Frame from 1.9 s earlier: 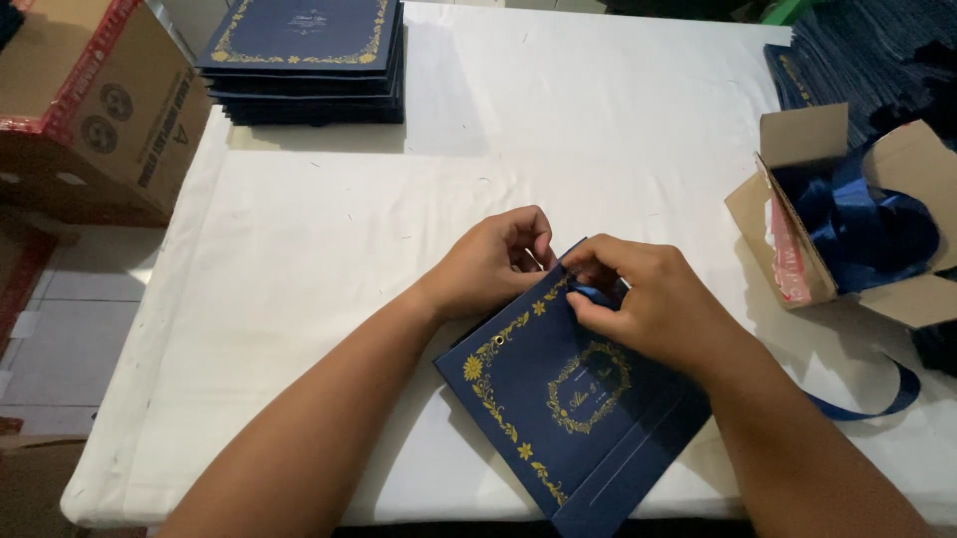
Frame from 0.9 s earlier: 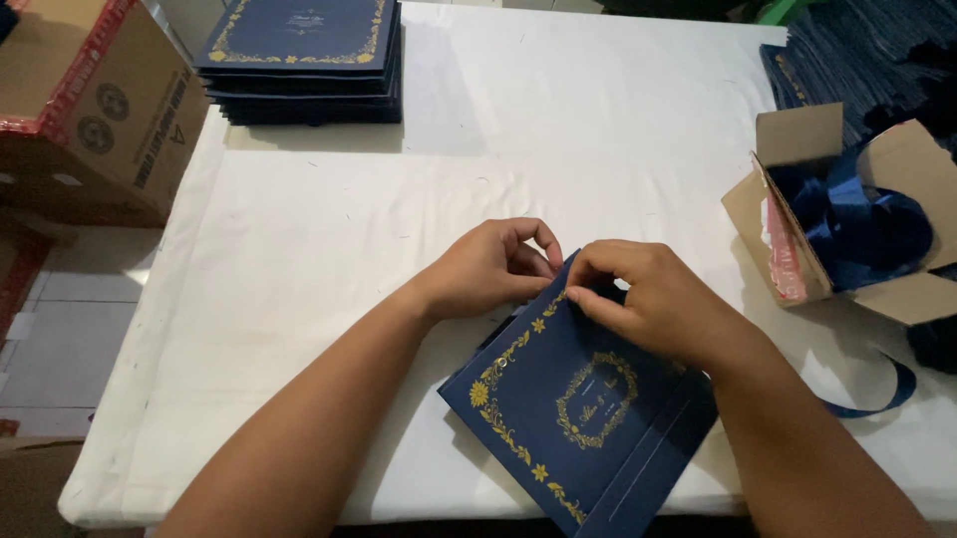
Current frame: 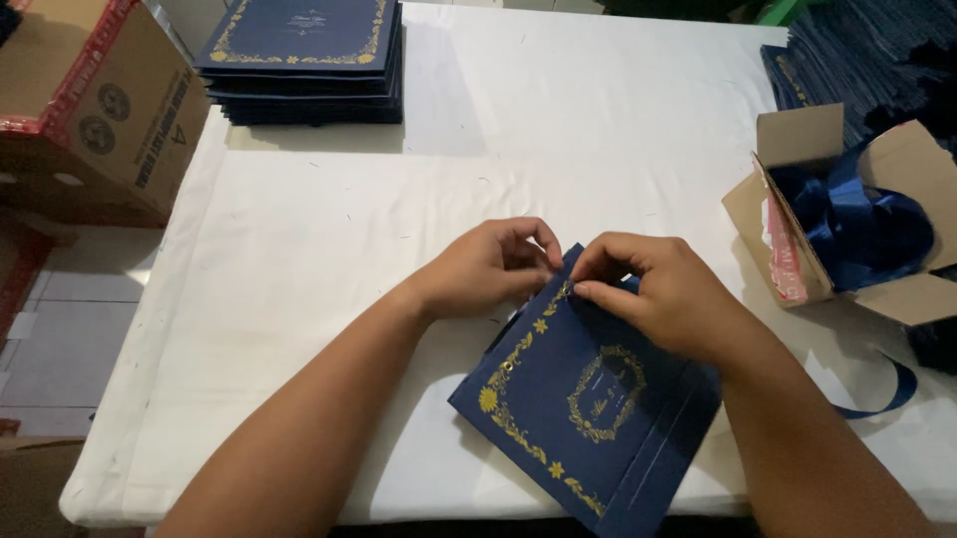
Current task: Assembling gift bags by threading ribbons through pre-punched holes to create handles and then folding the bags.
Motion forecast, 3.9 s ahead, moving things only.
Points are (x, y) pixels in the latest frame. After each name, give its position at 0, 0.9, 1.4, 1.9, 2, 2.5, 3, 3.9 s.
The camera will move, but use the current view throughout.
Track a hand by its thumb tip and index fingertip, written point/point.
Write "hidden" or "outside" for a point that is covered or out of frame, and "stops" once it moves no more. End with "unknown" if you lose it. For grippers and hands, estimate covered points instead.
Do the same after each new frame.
navy gift bag with gold floral print: (591, 392) (578, 377) (557, 369) (558, 368) (558, 368) (558, 368) (558, 368) (552, 387)
blue satin ribbon: (855, 414) (886, 412) (848, 413) (844, 413) (845, 413) (843, 413) (846, 412) (836, 414)
left hand: (553, 285)/(562, 269) (551, 277)/(549, 264) (559, 235)/(571, 238) (576, 256)/(572, 255) (563, 262)/(564, 267) (556, 227)/(564, 255) (565, 251)/(568, 262) (540, 268)/(541, 275)
right hand: (581, 287)/(571, 275) (592, 318)/(594, 327) (585, 261)/(584, 228) (573, 271)/(578, 251) (575, 271)/(578, 253) (583, 249)/(573, 248) (579, 250)/(573, 251) (568, 278)/(580, 288)

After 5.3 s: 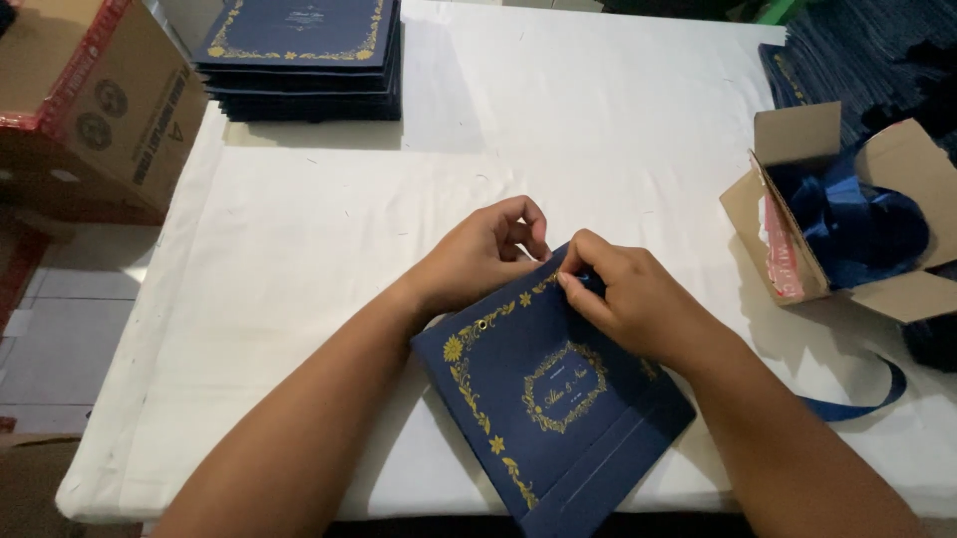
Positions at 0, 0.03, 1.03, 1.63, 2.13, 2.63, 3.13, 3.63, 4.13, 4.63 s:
navy gift bag with gold floral print: (555, 389) (555, 388) (542, 396) (549, 395) (533, 393) (542, 394) (546, 396) stops
blue satin ribbon: (828, 411) (829, 411) (581, 297) (543, 197) (385, 140) (401, 174) (435, 189) (461, 198) (515, 279) (551, 308)
left hand: (552, 275)/(548, 248) (552, 277)/(548, 246) (471, 201)/(474, 167) (559, 208)/(531, 207) (341, 89)/(377, 83) (303, 103)/(330, 129) (307, 121)/(347, 104) (348, 94)/(397, 64) (511, 180)/(542, 128) (557, 216)/(597, 189)
right hand: (560, 278)/(570, 281) (559, 278)/(569, 281) (572, 312)/(573, 256) (601, 243)/(620, 225) (526, 315)/(515, 266) (542, 304)/(537, 268) (542, 302)/(564, 289) (573, 263)/(576, 274) (583, 343)/(557, 361) (608, 290)/(555, 256)

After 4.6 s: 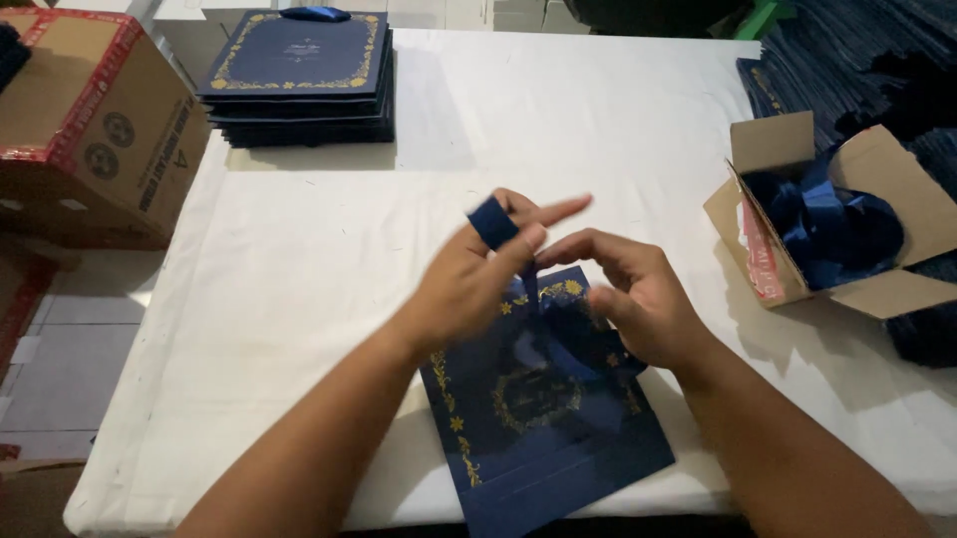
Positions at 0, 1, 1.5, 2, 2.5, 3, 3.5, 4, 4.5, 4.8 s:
blue satin ribbon: (538, 311) (567, 301) stops
left hand: (539, 223)/(578, 198) (565, 258)/(554, 262) (552, 244)/(549, 225) (547, 249)/(550, 239) (555, 256)/(563, 242) (536, 257)/(544, 248) (541, 266)/(550, 258) (553, 259)/(551, 250) (542, 260)/(547, 270) (521, 256)/(514, 292)
right hand: (587, 291)/(542, 262) (592, 257)/(571, 229) (571, 248)/(562, 243) (569, 254)/(558, 245) (576, 253)/(568, 249) (563, 254)/(555, 250) (579, 240)/(555, 247) (574, 249)/(565, 255) (556, 267)/(551, 266) (561, 262)/(562, 264)

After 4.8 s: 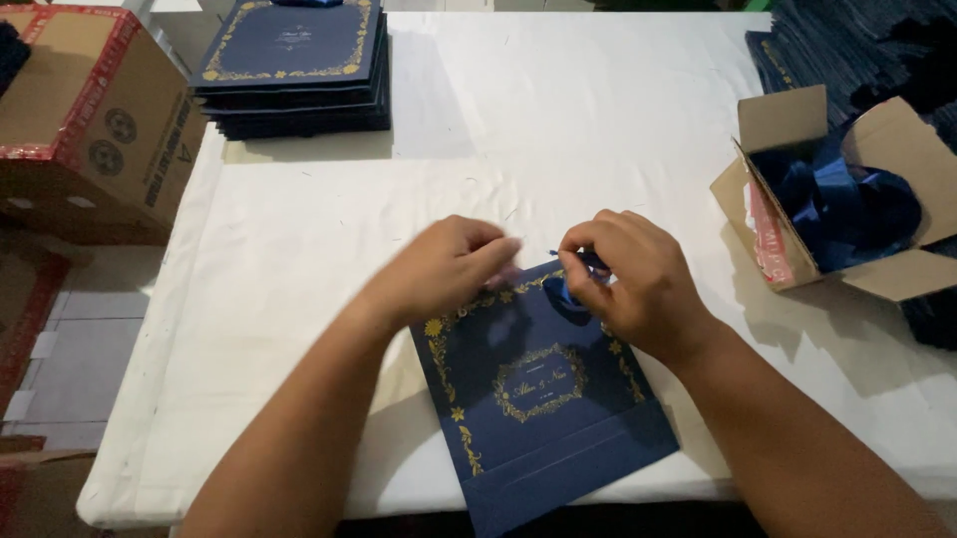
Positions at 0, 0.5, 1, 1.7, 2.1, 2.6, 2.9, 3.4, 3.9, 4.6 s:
navy gift bag with gold floral print: (541, 392) (546, 399) (573, 379) (574, 378) (578, 386) (578, 390) (587, 391) (584, 387) (596, 395) (559, 423)
blue satin ribbon: (565, 294) (641, 263) (663, 284) (669, 285) (662, 287) (664, 288) (663, 286) (646, 286) (571, 316) (553, 324)
left hand: (515, 246)/(509, 282) (470, 305)/(455, 307) (516, 258)/(508, 282) (501, 296)/(522, 291) (501, 309)/(516, 297) (505, 312)/(520, 300) (498, 309)/(520, 298) (476, 282)/(486, 237) (473, 243)/(435, 270) (492, 266)/(476, 274)
right hand: (555, 251)/(556, 252) (534, 291)/(539, 291) (535, 296)/(540, 298) (523, 305)/(535, 305) (531, 312)/(534, 314) (526, 317)/(534, 319) (505, 355)/(513, 273) (505, 360)/(511, 295) (607, 208)/(603, 227) (566, 273)/(579, 273)

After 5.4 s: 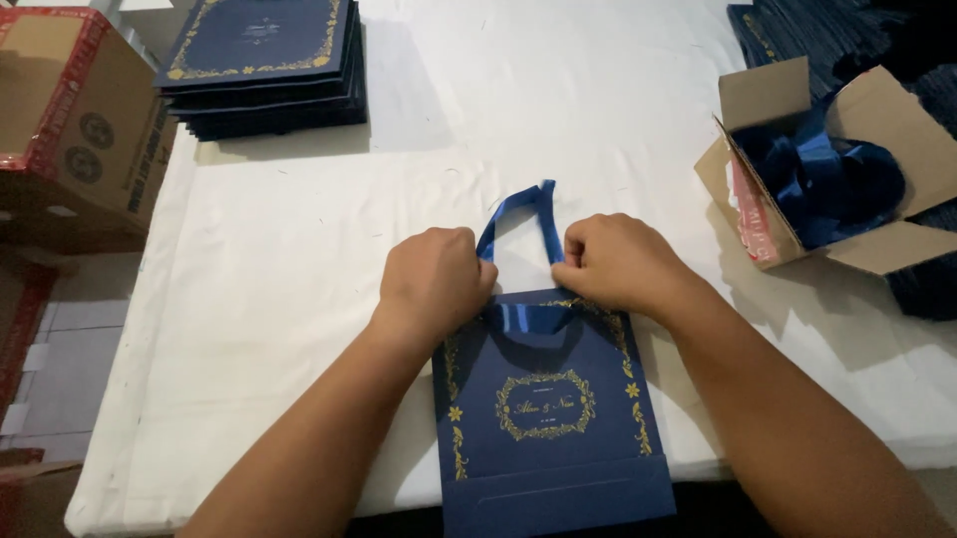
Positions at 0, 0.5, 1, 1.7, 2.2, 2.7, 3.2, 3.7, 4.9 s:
blue satin ribbon: (531, 317) (530, 315) (530, 312) (525, 311) (526, 310) (529, 311) (526, 310) (528, 311) (538, 273)
left hand: (477, 261)/(458, 281) (468, 251)/(458, 250) (485, 207)/(461, 221) (484, 181)/(487, 172) (492, 193)/(502, 186) (499, 188)/(512, 192) (512, 179)/(517, 182) (519, 215)/(524, 191) (528, 227)/(536, 217)
right hand: (557, 265)/(583, 278) (558, 234)/(569, 248) (557, 213)/(574, 224) (527, 201)/(522, 187) (507, 199)/(505, 194) (513, 196)/(522, 187) (506, 200)/(504, 195) (510, 212)/(512, 211) (503, 226)/(519, 232)

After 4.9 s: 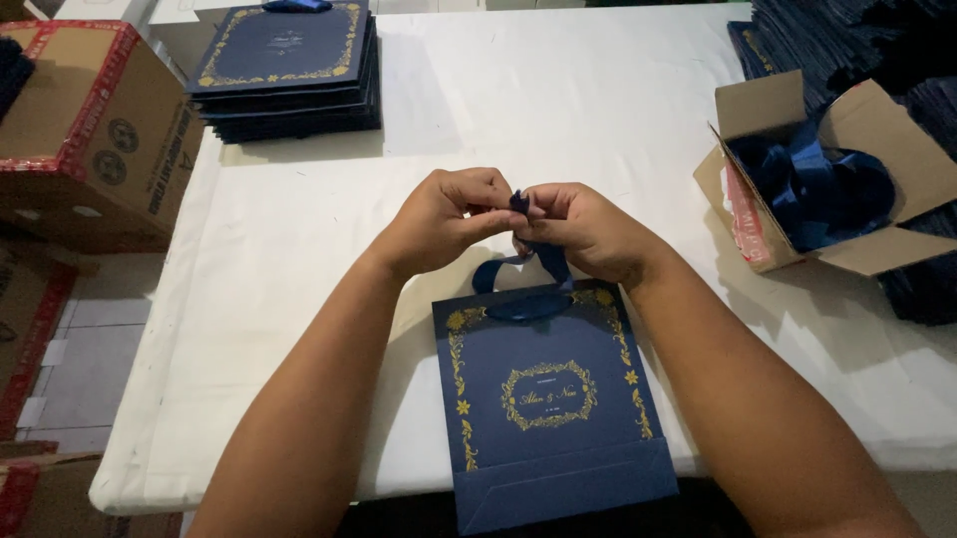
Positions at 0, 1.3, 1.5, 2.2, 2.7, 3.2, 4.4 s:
navy gift bag with gold floral print: (552, 403) (510, 362) (509, 363) (526, 304) (524, 311) (530, 315) (498, 326)
blue satin ribbon: (541, 269) (493, 228) (491, 229) (524, 179) (515, 205) (518, 202) (503, 212)
left hand: (532, 226)/(540, 216) (457, 138)/(471, 138) (457, 138)/(469, 136) (495, 154)/(474, 121) (489, 190)/(480, 109) (500, 196)/(492, 113) (495, 217)/(481, 132)
right hand: (508, 225)/(523, 231) (507, 225)/(508, 199) (501, 227)/(498, 212) (524, 178)/(528, 189) (495, 186)/(491, 162) (500, 184)/(526, 216) (513, 222)/(517, 223)

